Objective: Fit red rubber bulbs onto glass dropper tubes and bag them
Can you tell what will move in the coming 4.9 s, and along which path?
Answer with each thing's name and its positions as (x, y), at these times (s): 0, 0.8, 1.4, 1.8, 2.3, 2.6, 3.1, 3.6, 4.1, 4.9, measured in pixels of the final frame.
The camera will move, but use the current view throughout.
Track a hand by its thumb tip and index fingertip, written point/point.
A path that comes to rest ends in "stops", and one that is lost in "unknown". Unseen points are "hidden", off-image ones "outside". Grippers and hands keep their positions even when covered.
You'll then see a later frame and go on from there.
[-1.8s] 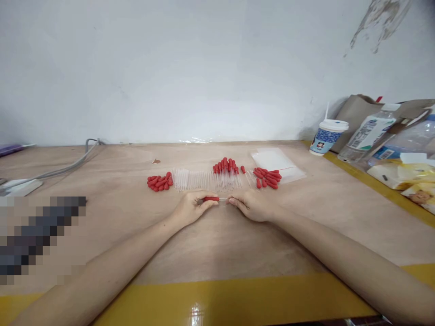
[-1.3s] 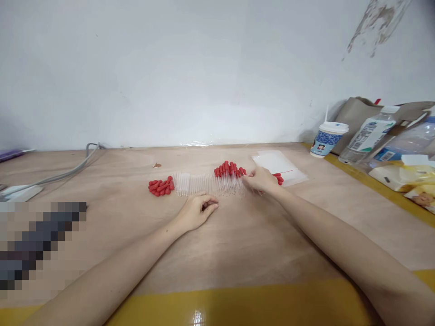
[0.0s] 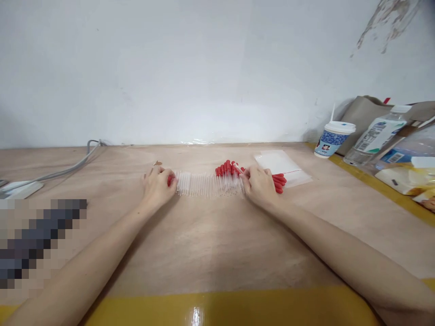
glass dropper tube: (239, 171) (228, 194) (228, 195) (227, 197) (227, 193) (228, 198) (227, 200) (253, 176) hidden hidden
red rubber bulb: hidden hidden (213, 195) (215, 197) (216, 192) (216, 198) (216, 200) (246, 167) hidden hidden
left hand: (177, 178)/(175, 180) (172, 177)/(172, 180) (216, 197)/(219, 196) (217, 198)/(218, 200) (218, 197)/(221, 192) (218, 202)/(222, 197) (219, 203)/(224, 198) (213, 198)/(214, 186) (215, 197)/(217, 186) (186, 177)/(183, 176)
right hand: (243, 176)/(245, 177) (235, 197)/(230, 194) (235, 198)/(232, 198) (233, 199)/(229, 199) (233, 194)/(230, 193) (235, 198)/(228, 198) (228, 199)/(224, 200) (251, 175)/(254, 183) (255, 181)/(257, 181) (251, 178)/(251, 172)

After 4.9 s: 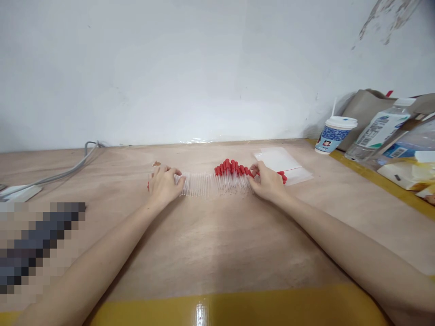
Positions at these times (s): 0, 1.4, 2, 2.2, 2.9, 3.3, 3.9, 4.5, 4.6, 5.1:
red rubber bulb: hidden (233, 190) (233, 193) (234, 195) (235, 194) (233, 195) (233, 187) (240, 162) hidden hidden
glass dropper tube: hidden (218, 190) (220, 193) (220, 194) (220, 194) (219, 196) (221, 192) (244, 175) hidden hidden
left hand: (185, 177)/(182, 176) (210, 194)/(217, 188) (211, 198)/(223, 192) (210, 198)/(223, 193) (215, 197)/(216, 195) (218, 198)/(218, 198) (219, 199)/(221, 196) (218, 199)/(219, 189) stops
right hand: (251, 176)/(251, 171) (233, 193)/(229, 190) (232, 194)/(228, 193) (232, 195)/(229, 194) (233, 195)/(229, 193) (231, 196)/(229, 196) (228, 192)/(226, 186) (238, 158)/(240, 160) (237, 160)/(240, 160) (259, 178)/(263, 184)

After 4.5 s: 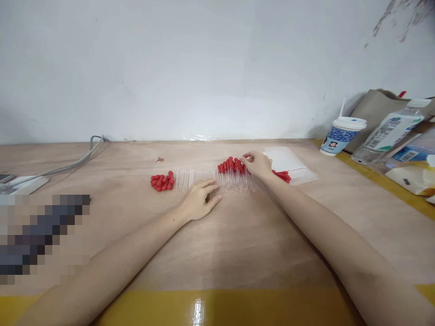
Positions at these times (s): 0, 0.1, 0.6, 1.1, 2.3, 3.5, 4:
glass dropper tube: hidden hidden hidden (250, 172) (233, 188) (230, 191) (231, 195)
red rubber bulb: hidden hidden hidden hidden (217, 187) (217, 192) (216, 196)
left hand: (220, 197)/(221, 186) (220, 196)/(220, 185) (220, 196)/(220, 184) (190, 173)/(185, 171) (215, 189)/(220, 187) (222, 195)/(223, 193) (223, 199)/(224, 196)
right hand: (242, 157)/(244, 158) (240, 159)/(243, 158) (262, 177)/(266, 183) (255, 175)/(258, 177) (240, 190)/(236, 190) (237, 192)/(233, 191) (235, 194)/(234, 196)

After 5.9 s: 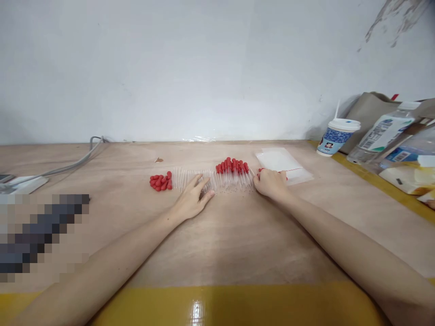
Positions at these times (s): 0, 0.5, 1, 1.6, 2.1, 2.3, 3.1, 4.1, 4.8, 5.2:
glass dropper tube: (252, 175) (228, 185) (228, 186) (228, 186) (229, 188) (229, 188) (229, 196) (229, 195) (256, 166) (255, 178)
red rubber bulb: hidden hidden hidden (206, 178) (215, 188) (214, 188) (215, 196) (216, 196) (248, 156) (251, 168)
left hand: (212, 191)/(209, 178) (172, 170)/(166, 168) (171, 174)/(168, 174) (203, 179)/(201, 176) (216, 193)/(211, 194) (217, 192)/(214, 187) (220, 199)/(222, 199) (219, 198)/(222, 196) (216, 196)/(214, 183) (211, 192)/(210, 188)
right hand: (258, 176)/(261, 182) (236, 187)/(232, 184) (235, 188)/(232, 187) (236, 188)/(235, 188) (234, 188)/(233, 188) (234, 190)/(233, 191) (233, 195)/(230, 197) (232, 194)/(232, 197) (254, 169)/(256, 175) (257, 171)/(262, 176)

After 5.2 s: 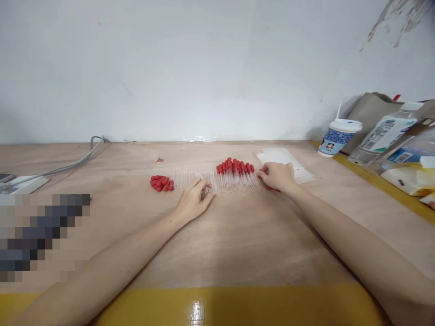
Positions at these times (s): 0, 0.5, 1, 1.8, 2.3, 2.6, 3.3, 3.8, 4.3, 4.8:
glass dropper tube: hidden (200, 182) (199, 182) (219, 188) (221, 190) (222, 192) (221, 190) (221, 194) (220, 196) (210, 175)
red rubber bulb: hidden (265, 169) (239, 185) (235, 187) (236, 190) (236, 193) (236, 189) (233, 194) (232, 197) (219, 168)
left hand: (212, 192)/(211, 189) (208, 184)/(206, 182) (200, 185)/(197, 181) (212, 189)/(214, 189) (210, 192)/(217, 195) (209, 194)/(218, 197) (213, 193)/(216, 193) (213, 196)/(219, 197) (216, 195)/(219, 197) (208, 179)/(212, 178)
right hand: (258, 172)/(263, 176) (261, 170)/(262, 173) (237, 185)/(235, 181) (235, 190)/(230, 188) (235, 191)/(231, 191) (235, 195)/(231, 194) (234, 192)/(230, 191) (231, 197)/(228, 196) (227, 197)/(224, 195) (257, 168)/(261, 171)

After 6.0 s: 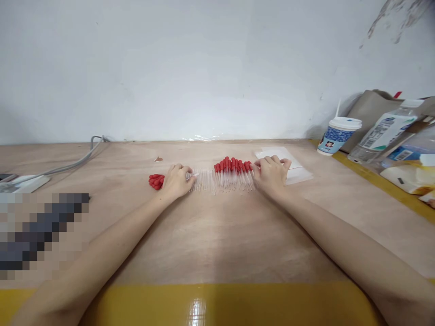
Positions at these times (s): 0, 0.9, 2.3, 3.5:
glass dropper tube: (192, 176) (215, 195) (218, 193) (220, 190)
left hand: (196, 175)/(193, 173) (213, 197)/(219, 192) (215, 196)/(223, 192) (216, 194)/(221, 189)
right hand: (254, 165)/(256, 169) (231, 195)/(222, 192) (229, 195)/(224, 195) (232, 191)/(228, 191)

